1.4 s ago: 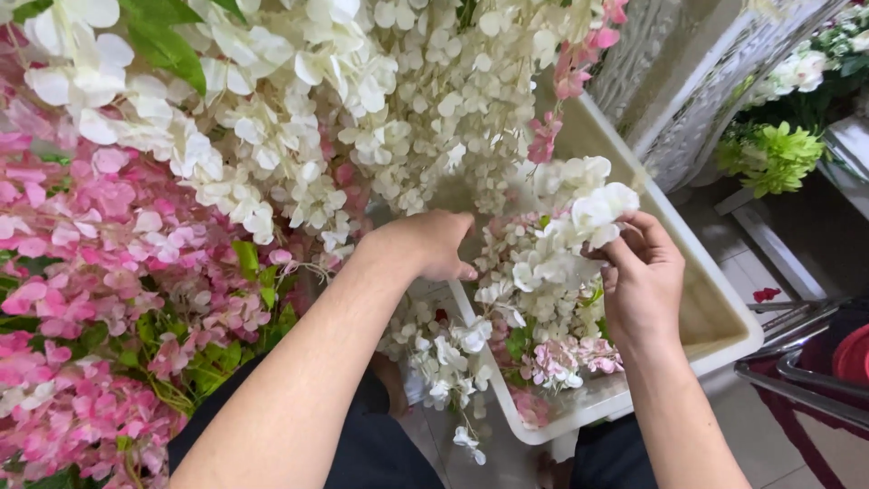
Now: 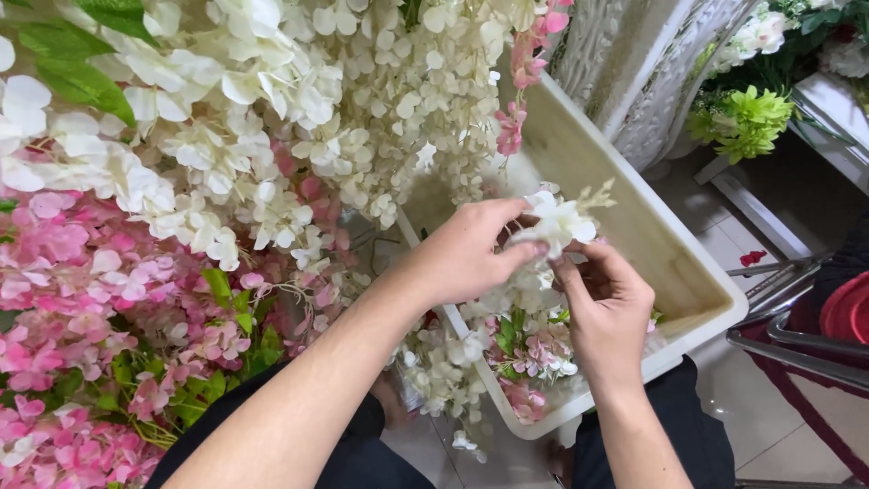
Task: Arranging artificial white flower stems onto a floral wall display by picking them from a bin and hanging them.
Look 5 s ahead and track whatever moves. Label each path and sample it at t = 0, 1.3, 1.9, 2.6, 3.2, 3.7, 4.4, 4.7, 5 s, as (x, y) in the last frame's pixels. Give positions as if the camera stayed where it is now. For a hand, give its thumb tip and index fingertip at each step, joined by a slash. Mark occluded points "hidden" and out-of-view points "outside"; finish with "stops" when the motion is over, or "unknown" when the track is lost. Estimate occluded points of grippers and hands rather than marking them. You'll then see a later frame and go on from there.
short white blossom strand: (550, 238) (536, 241) (548, 246) (544, 255) (558, 261) (550, 263) (528, 240) (533, 236) (542, 215)
left hand: (532, 248)/(532, 224) (521, 235)/(519, 235) (533, 227)/(540, 217) (547, 224)/(554, 221) (549, 259)/(547, 253) (557, 238)/(552, 236) (501, 188)/(510, 193) (498, 196)/(503, 198) (523, 236)/(505, 244)
right hand: (556, 259)/(564, 248) (543, 261)/(538, 255) (552, 266)/(551, 254) (555, 270)/(555, 253) (553, 273)/(548, 256) (552, 275)/(546, 256) (561, 256)/(556, 249) (567, 251)/(559, 244) (564, 220)/(553, 214)

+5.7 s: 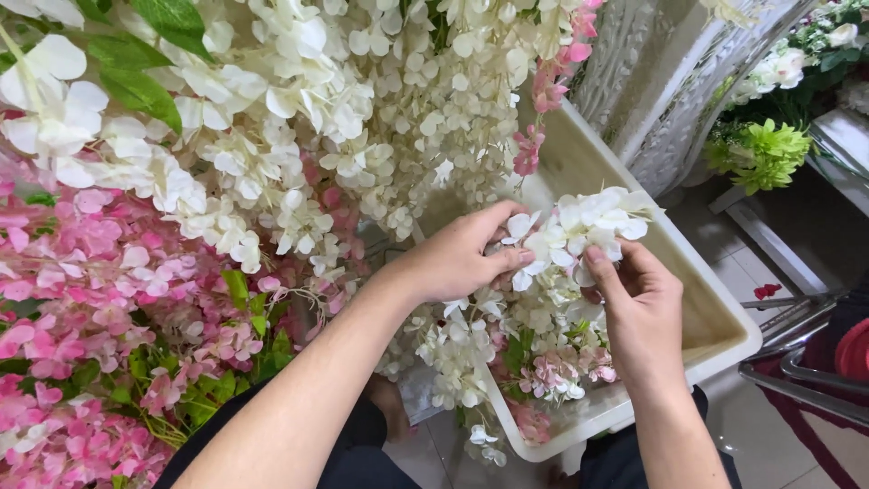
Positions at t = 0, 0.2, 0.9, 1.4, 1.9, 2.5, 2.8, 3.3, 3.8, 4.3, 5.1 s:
short white blossom strand: (577, 234) (577, 231) (591, 222) (602, 221) (614, 237) (605, 246) (604, 260) (606, 267) (604, 267) (605, 264) (619, 248)
left hand: (524, 252)/(530, 227) (549, 257)/(548, 212) (547, 234)/(564, 218) (551, 240)/(574, 237) (549, 253)/(570, 247) (558, 263)/(582, 252) (561, 258)/(581, 261) (564, 260)/(570, 276) (568, 265)/(554, 284) (567, 258)/(570, 251) (606, 261)/(581, 269)
right hand: (593, 248)/(588, 243) (589, 252)/(588, 244) (571, 257)/(580, 252) (573, 264)/(588, 253) (573, 282)/(607, 269) (583, 273)/(597, 261) (589, 281)/(590, 277) (602, 287)/(592, 293) (595, 278)/(581, 293) (594, 290)/(586, 285) (606, 299)/(608, 277)

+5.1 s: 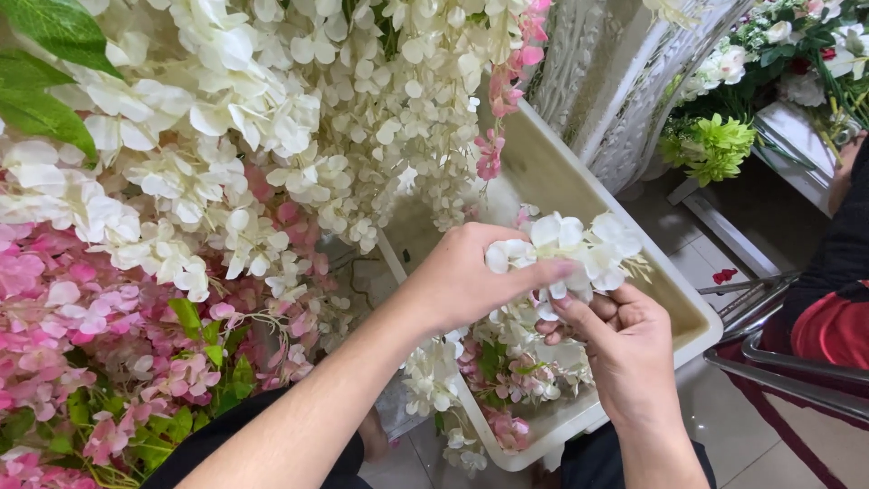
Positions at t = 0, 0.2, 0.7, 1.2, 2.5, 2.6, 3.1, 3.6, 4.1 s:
short white blossom strand: (577, 255) (551, 257) (524, 254) (523, 261) (539, 300) (538, 302) (538, 314) (536, 320) (535, 320)
left hand: (562, 273)/(540, 279) (532, 264)/(542, 270) (515, 247)/(521, 269) (554, 284)/(542, 200) (536, 270)/(528, 280) (538, 271)/(530, 282) (530, 284)/(533, 287) (533, 294)/(529, 297) (526, 302)/(520, 301)
right hand: (569, 307)/(570, 283) (564, 306)/(571, 278) (536, 286)/(564, 253) (563, 270)/(562, 258) (574, 299)/(604, 278) (575, 299)/(605, 281) (576, 307)/(608, 290) (583, 315)/(616, 308) (571, 316)/(602, 309)

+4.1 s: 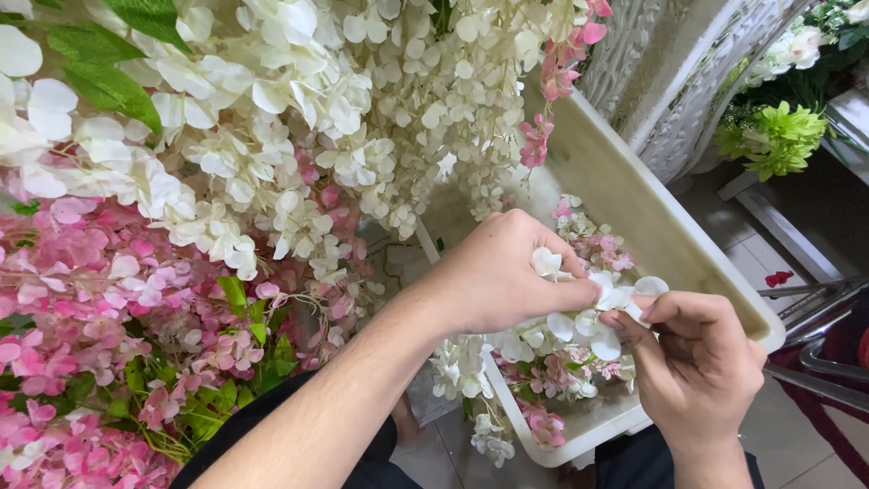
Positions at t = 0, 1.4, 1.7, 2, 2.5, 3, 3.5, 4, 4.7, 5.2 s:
white wisteria stem with green leaves: (462, 364) (440, 349) (426, 354) (416, 317) (485, 336) (563, 301) (573, 273) (618, 257) (580, 253) (489, 308)
short white blossom strand: (587, 319) (612, 258) (561, 286) stops
left hand: (584, 300)/(574, 298) (495, 203)/(490, 210) (495, 191)/(497, 192) (454, 155)/(455, 141) (446, 192)/(445, 163) (453, 268)/(478, 206) (442, 289)/(444, 260) (433, 249)/(433, 245) (407, 189)/(390, 186) (333, 151)/(299, 180)
right hand: (622, 316)/(659, 311) (651, 280)/(674, 280) (487, 338)/(505, 282) (437, 353)/(451, 354) (516, 281)/(513, 275) (593, 238)/(572, 245) (602, 232)/(584, 236) (593, 257)/(581, 256) (615, 256)/(605, 243) (589, 261)/(574, 246)

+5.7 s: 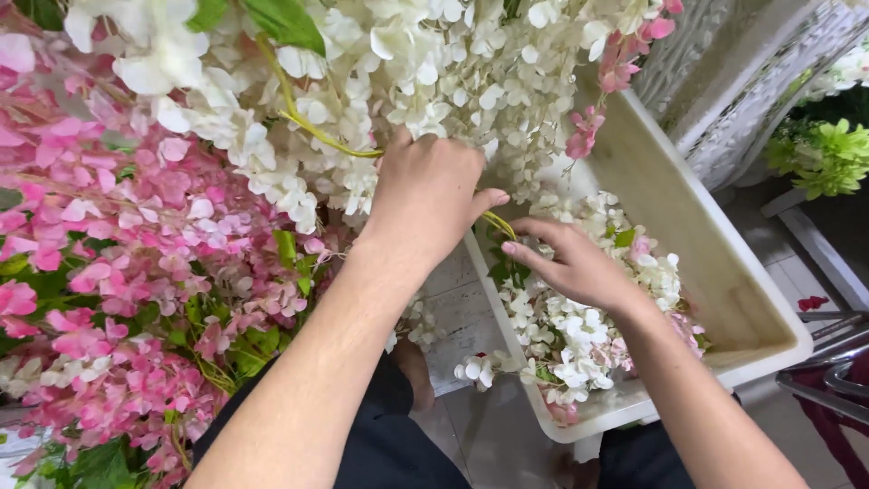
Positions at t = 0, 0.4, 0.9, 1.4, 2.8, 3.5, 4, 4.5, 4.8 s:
white wisteria stem with green leaves: (550, 292) (562, 285) (561, 273) (497, 176) (494, 113) (508, 96) (484, 91) (490, 62) (489, 72)
left hand: (489, 203)/(459, 184) (417, 226)/(405, 221) (486, 118)/(457, 119) (520, 183)/(467, 56) (495, 118)/(421, 74) (492, 108)/(446, 72) (488, 106)/(428, 54) (479, 106)/(414, 10) (493, 111)/outside
right hand: (508, 251)/(501, 235) (559, 240)/(560, 254) (536, 193)/(521, 198) outside outside outside outside outside outside

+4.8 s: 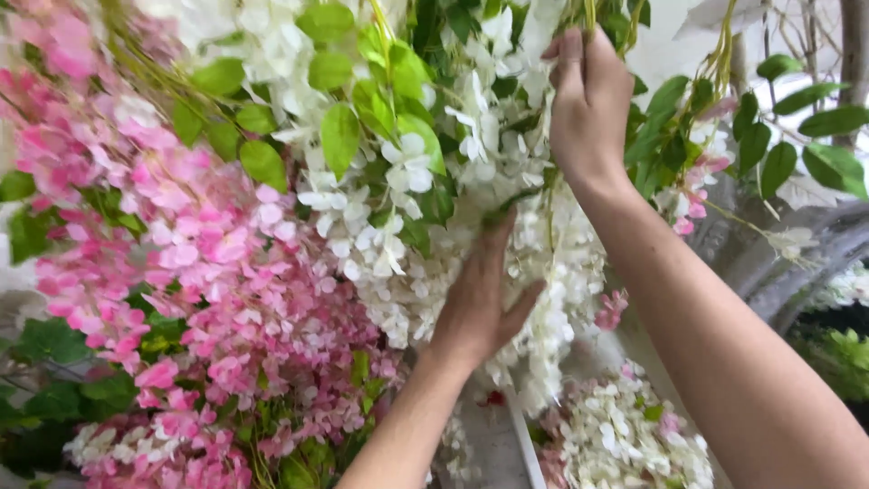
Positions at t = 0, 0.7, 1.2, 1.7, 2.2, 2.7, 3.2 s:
white wisteria stem with green leaves: (546, 265) (549, 286) (566, 269) (590, 243) (620, 191) (537, 215) (524, 226)
left hand: (544, 284)/(510, 206) (495, 277)/(476, 253) (552, 274)/(535, 258) (526, 256)/(501, 262) (522, 242)/(504, 252) (537, 263)/(507, 236) (485, 278)/(474, 239)
right hand: (572, 33)/(544, 59) (605, 34)/(568, 63) (639, 41)/(610, 68) outside/(588, 4) outside outside (522, 37)/outside

